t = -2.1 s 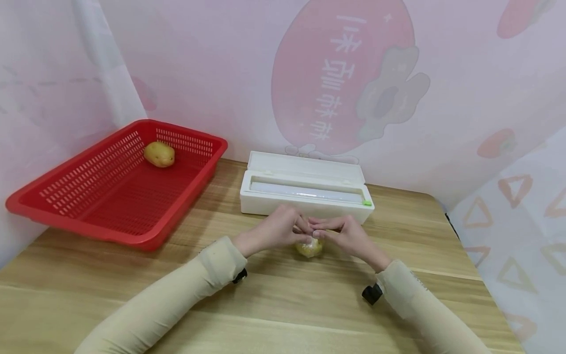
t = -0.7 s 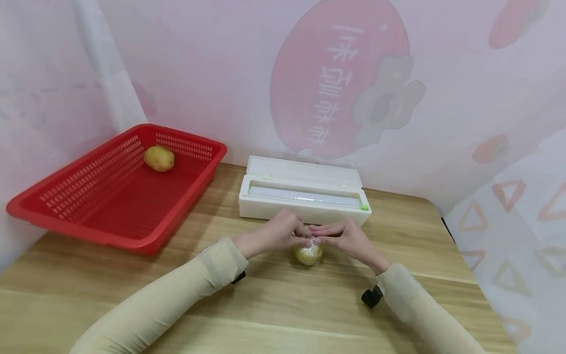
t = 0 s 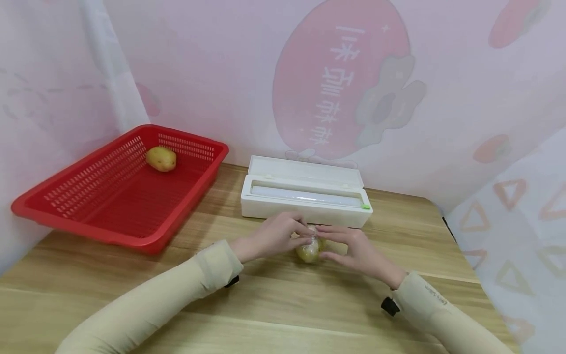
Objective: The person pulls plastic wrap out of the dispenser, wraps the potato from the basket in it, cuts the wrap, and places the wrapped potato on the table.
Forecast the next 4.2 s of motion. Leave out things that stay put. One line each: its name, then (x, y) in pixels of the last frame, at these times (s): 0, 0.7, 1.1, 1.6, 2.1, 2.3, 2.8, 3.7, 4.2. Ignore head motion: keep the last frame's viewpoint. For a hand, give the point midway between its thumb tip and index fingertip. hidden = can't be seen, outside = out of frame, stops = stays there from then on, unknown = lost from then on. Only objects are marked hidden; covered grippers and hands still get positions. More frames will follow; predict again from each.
left hand: (302, 238) (296, 239) (299, 233) (298, 243) (296, 251) (296, 252) (297, 253) (298, 256) (296, 259)
right hand: (308, 244) (303, 241) (308, 238) (308, 242) (309, 249) (307, 249) (304, 251) (302, 252) (299, 253)

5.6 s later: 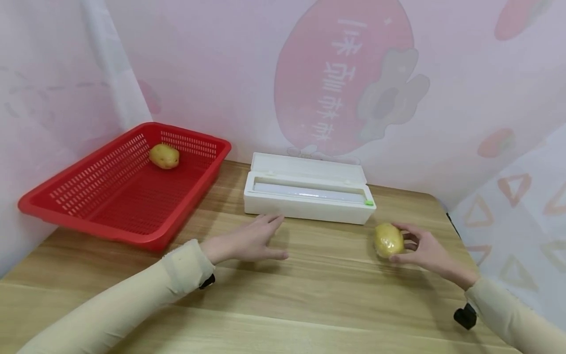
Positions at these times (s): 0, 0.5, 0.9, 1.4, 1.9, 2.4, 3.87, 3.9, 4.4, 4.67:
yellow potato: (388, 241) (392, 223) (392, 224) stops
right hand: (378, 239) (382, 220) (383, 221) (361, 202) (351, 202) stops

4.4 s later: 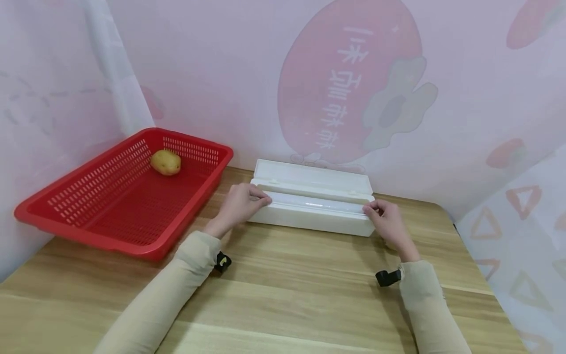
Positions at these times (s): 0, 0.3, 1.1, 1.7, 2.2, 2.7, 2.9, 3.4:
clear plastic wrap sheet: (316, 205) (316, 204) (313, 203) (313, 203) (315, 198) (318, 191) (319, 187) (320, 180)
left hand: (262, 200) (260, 195) (256, 195) (255, 190) (255, 182) (255, 168) (255, 162) (254, 147)
right hand: (353, 209) (353, 208) (351, 211) (352, 210) (356, 203) (365, 192) (368, 186) (375, 172)

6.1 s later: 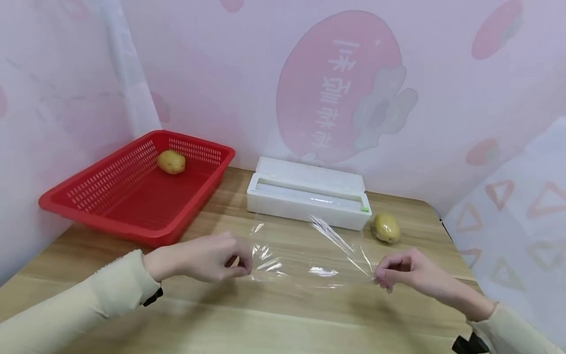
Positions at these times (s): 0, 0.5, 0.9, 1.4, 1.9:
clear plastic wrap sheet: (310, 248) (304, 252) (304, 252) (302, 257) (301, 258)
left hand: (236, 271) (230, 285) (234, 277) (230, 283) (252, 218)
right hand: (366, 273) (345, 294) (341, 290) (343, 299) (343, 299)

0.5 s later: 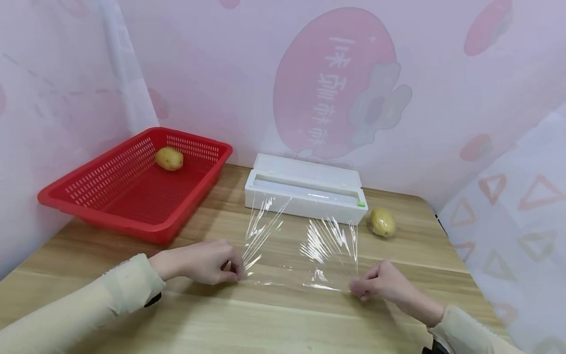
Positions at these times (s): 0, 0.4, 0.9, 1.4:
left hand: (228, 278) (232, 271) (228, 277) (249, 212)

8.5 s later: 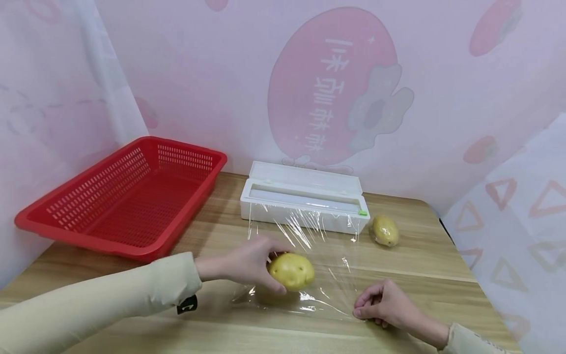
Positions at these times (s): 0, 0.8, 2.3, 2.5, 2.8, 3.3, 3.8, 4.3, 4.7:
yellow potato: (291, 271) (303, 286) (303, 286) (304, 286) (304, 286) (306, 281) (304, 265) (304, 259) (301, 256)
clear plastic wrap sheet: (301, 258) (302, 258) (306, 257) (305, 257) (305, 256) (306, 250) (306, 241) (305, 234) (303, 232)
left hand: (282, 276) (286, 283) (255, 285) (280, 284) (291, 291) (295, 279) (292, 262) (291, 251) (288, 243)
right hand: (345, 310) (345, 310) (350, 307) (350, 308) (350, 303) (351, 296) (324, 285) (313, 269) (308, 258)

